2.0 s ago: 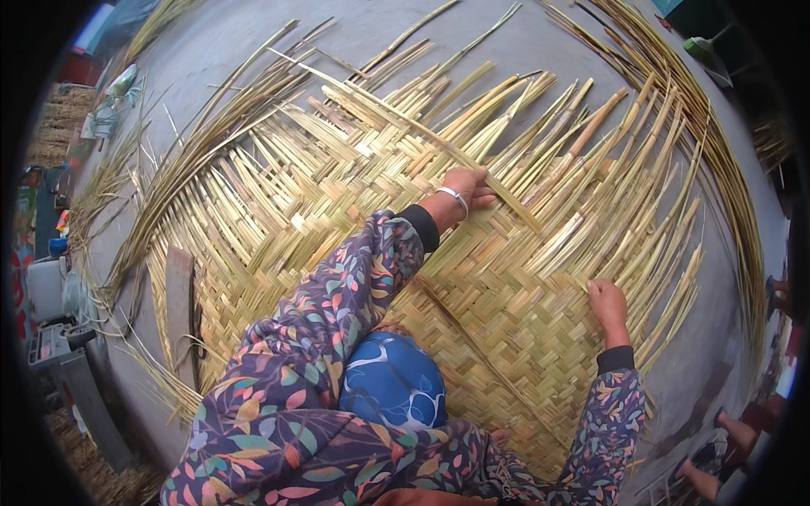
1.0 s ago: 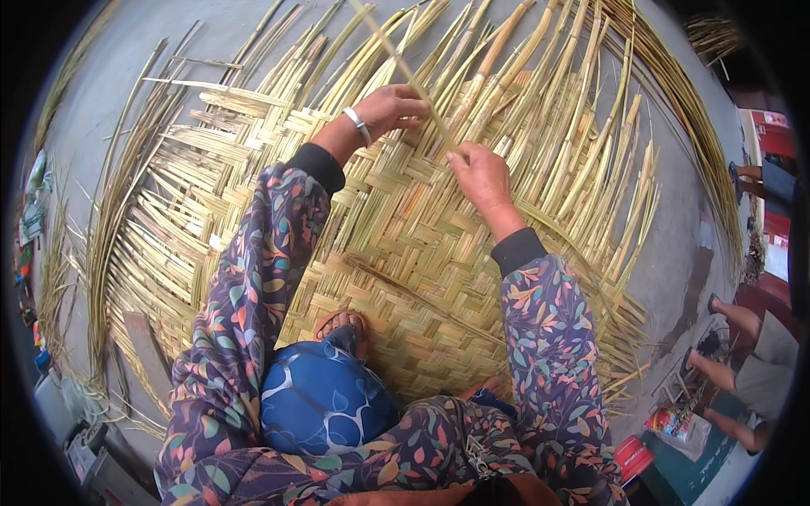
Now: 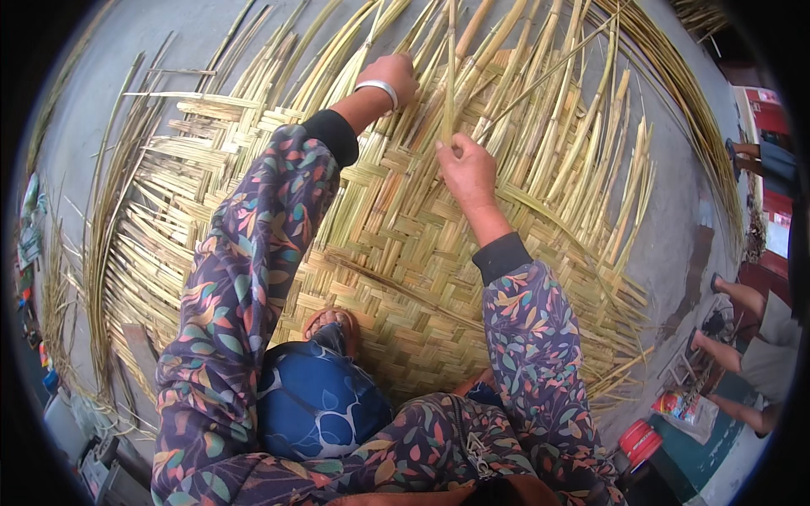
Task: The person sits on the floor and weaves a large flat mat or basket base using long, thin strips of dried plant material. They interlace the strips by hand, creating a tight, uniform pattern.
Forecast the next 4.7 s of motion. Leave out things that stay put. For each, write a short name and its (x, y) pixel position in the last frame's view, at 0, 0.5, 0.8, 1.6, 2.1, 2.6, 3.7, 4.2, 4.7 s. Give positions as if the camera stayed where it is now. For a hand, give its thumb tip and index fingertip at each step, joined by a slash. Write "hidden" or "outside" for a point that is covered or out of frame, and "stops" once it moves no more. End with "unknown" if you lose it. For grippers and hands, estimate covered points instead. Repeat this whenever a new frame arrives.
flat dried reed strip: (451, 70) (451, 71) (459, 72) (473, 74) (363, 60) (292, 96) (338, 77) (401, 51) (417, 48)
left hand: (412, 81)/(402, 77) (424, 95)/(419, 95) (436, 106)/(423, 102) (440, 97)/(422, 97) (408, 99)/(409, 92) (375, 122)/(379, 119) (323, 82)/(327, 79) (375, 73)/(352, 74) (392, 82)/(384, 80)
right hand: (438, 145)/(446, 153) (438, 145)/(448, 155) (441, 145)/(449, 157) (440, 142)/(444, 148) (428, 145)/(433, 132) (431, 162)/(432, 142) (375, 122)/(385, 124) (387, 120)/(396, 119) (391, 121)/(402, 121)

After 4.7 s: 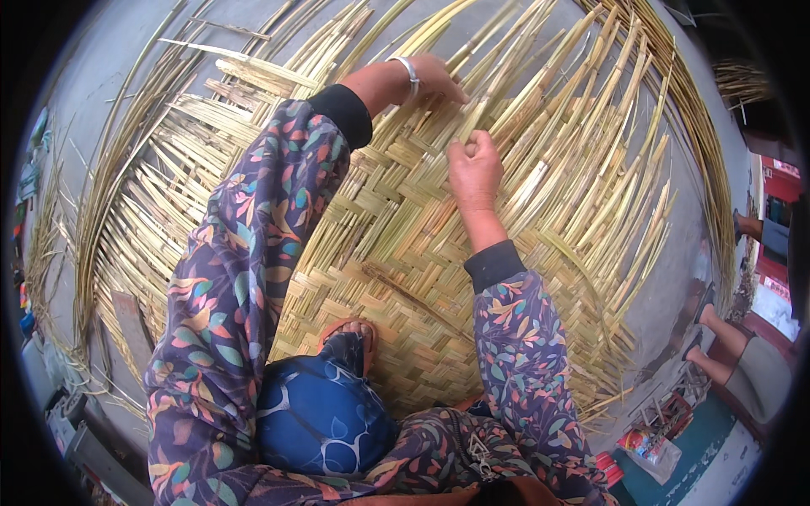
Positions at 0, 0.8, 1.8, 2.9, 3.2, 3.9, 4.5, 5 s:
flat dried reed strip: (499, 76) (407, 28) (333, 86) (320, 74) (319, 76) (333, 46) (402, 31) (412, 45)
left hand: (464, 102)/(453, 96) (434, 68)/(430, 54) (428, 132)/(406, 124) (402, 102)/(389, 104) (314, 65)/(312, 73) (339, 47)/(349, 63) (378, 89)/(368, 73) (372, 89)/(368, 80)
right hand: (455, 142)/(465, 145) (439, 139)/(449, 130) (450, 90)/(452, 93) (444, 173)/(439, 148) (436, 162)/(428, 145) (370, 97)/(379, 100) (387, 96)/(397, 95) (395, 98)/(401, 97)

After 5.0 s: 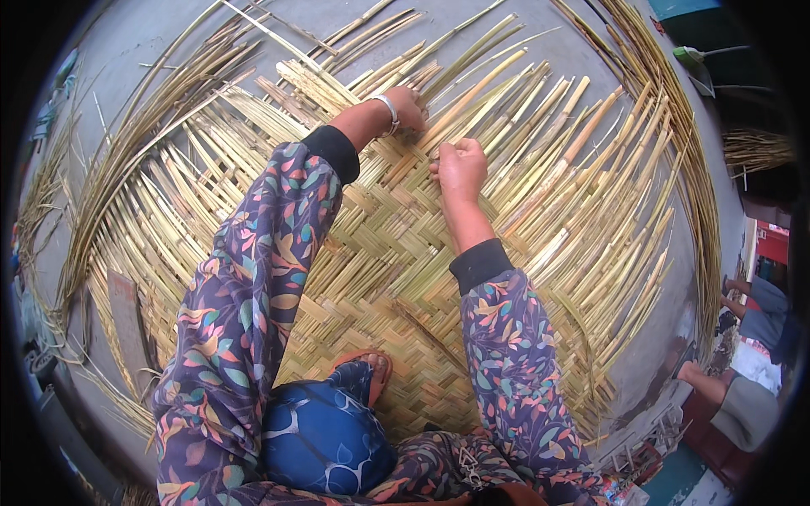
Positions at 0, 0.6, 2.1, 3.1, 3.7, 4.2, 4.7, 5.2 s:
flat dried reed strip: (471, 96) (403, 79) (347, 90) (360, 90) (361, 87) (361, 87) (356, 86) (356, 77)
left hand: (422, 129)/(417, 118) (426, 120)/(424, 115) (377, 107)/(376, 100) (393, 102)/(381, 98) (395, 110)/(376, 100) (393, 109)/(378, 101) (359, 89)/(353, 91) (366, 83)/(356, 81)
right hand: (445, 144)/(449, 144) (426, 143)/(429, 139) (438, 205)/(448, 178) (436, 212)/(455, 184) (438, 172)/(441, 156) (439, 173)/(433, 161) (442, 168)/(433, 158) (443, 135)/(445, 122)

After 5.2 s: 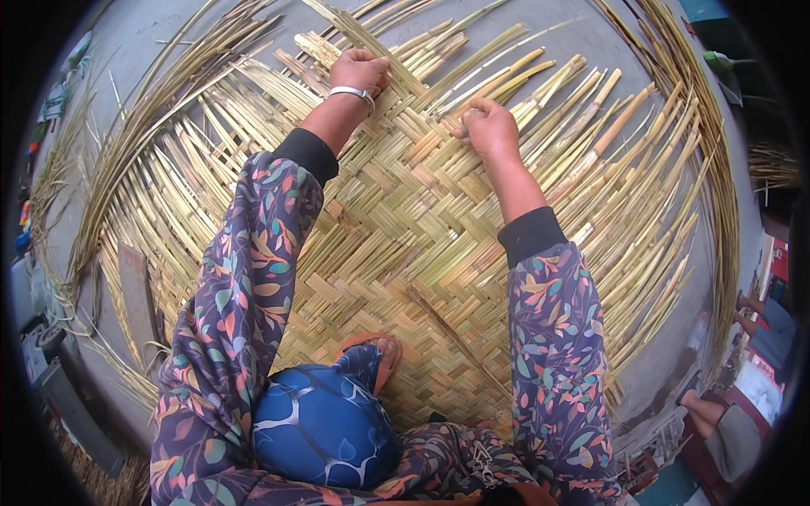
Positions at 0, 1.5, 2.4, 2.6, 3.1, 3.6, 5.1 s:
flat dried reed strip: (380, 53) (374, 50) (401, 103) (401, 103) (401, 103) hidden hidden
long yellow-green reed strip: (587, 311) (587, 311) (587, 311) (587, 311) (587, 311) (597, 317) (595, 339)
left hand: (390, 59)/(380, 57) (397, 67)/(387, 68) (435, 130)/(441, 93) (436, 141)/(445, 114) (415, 141)/(430, 111) (566, 285)/(583, 273) (554, 281)/(553, 270)
right hand: (468, 116)/(472, 104) (451, 119)/(448, 103) (434, 188)/(434, 161) (452, 254)/(446, 227) (589, 348)/(575, 341) (627, 369)/(624, 355) (622, 395)/(621, 391)

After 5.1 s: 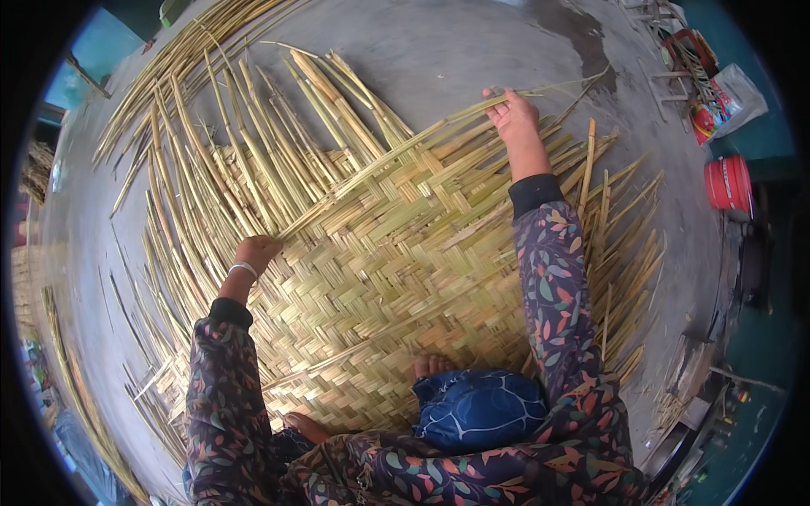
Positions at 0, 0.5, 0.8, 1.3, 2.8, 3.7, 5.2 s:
long yellow-green reed strip: (424, 135) (462, 114) (543, 96) (539, 110) (529, 128) (411, 140) (386, 163)
left hand: (279, 247)/(278, 242) (375, 164)/(369, 148) (542, 125)/(523, 124) (539, 139)/(530, 132) (546, 139)/(542, 127) (542, 151)/(537, 141) (284, 239)/(276, 237)
right hand: (505, 88)/(501, 88) (569, 77)/(550, 65) (607, 108)/(587, 89) (632, 120)/(621, 106) (641, 143)/(617, 134) (627, 131)/(607, 127) (352, 274)/(352, 282)

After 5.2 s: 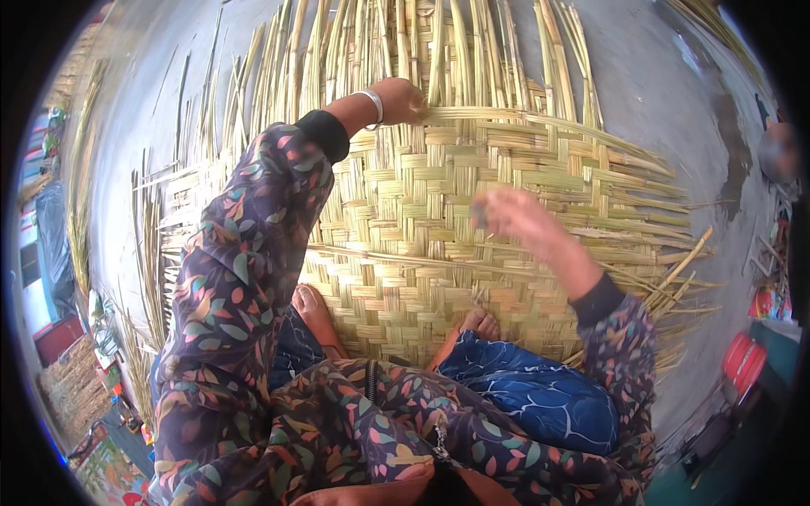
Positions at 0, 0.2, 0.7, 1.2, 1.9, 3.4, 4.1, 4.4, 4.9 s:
long yellow-green reed strip: (544, 121) (492, 58) (403, 48) (398, 43) (410, 33) (576, 124) (584, 126) (580, 110) (467, 49)
left hand: (427, 116)/(414, 109) (413, 109)/(404, 105) (400, 93)/(397, 90) (393, 82)/(391, 81) (406, 75)/(413, 79) (395, 143)/(391, 118) (500, 114)/(503, 103) (507, 114)/(505, 114) (483, 97)/(475, 102)
right hand: (488, 197)/(474, 202) (481, 96)/(473, 98) (438, 65)/(449, 74) (441, 62)/(448, 62) (457, 27)/(441, 44) (475, 109)/(474, 117) (564, 120)/(553, 117) (571, 111)/(557, 107) (516, 71)/(524, 67)

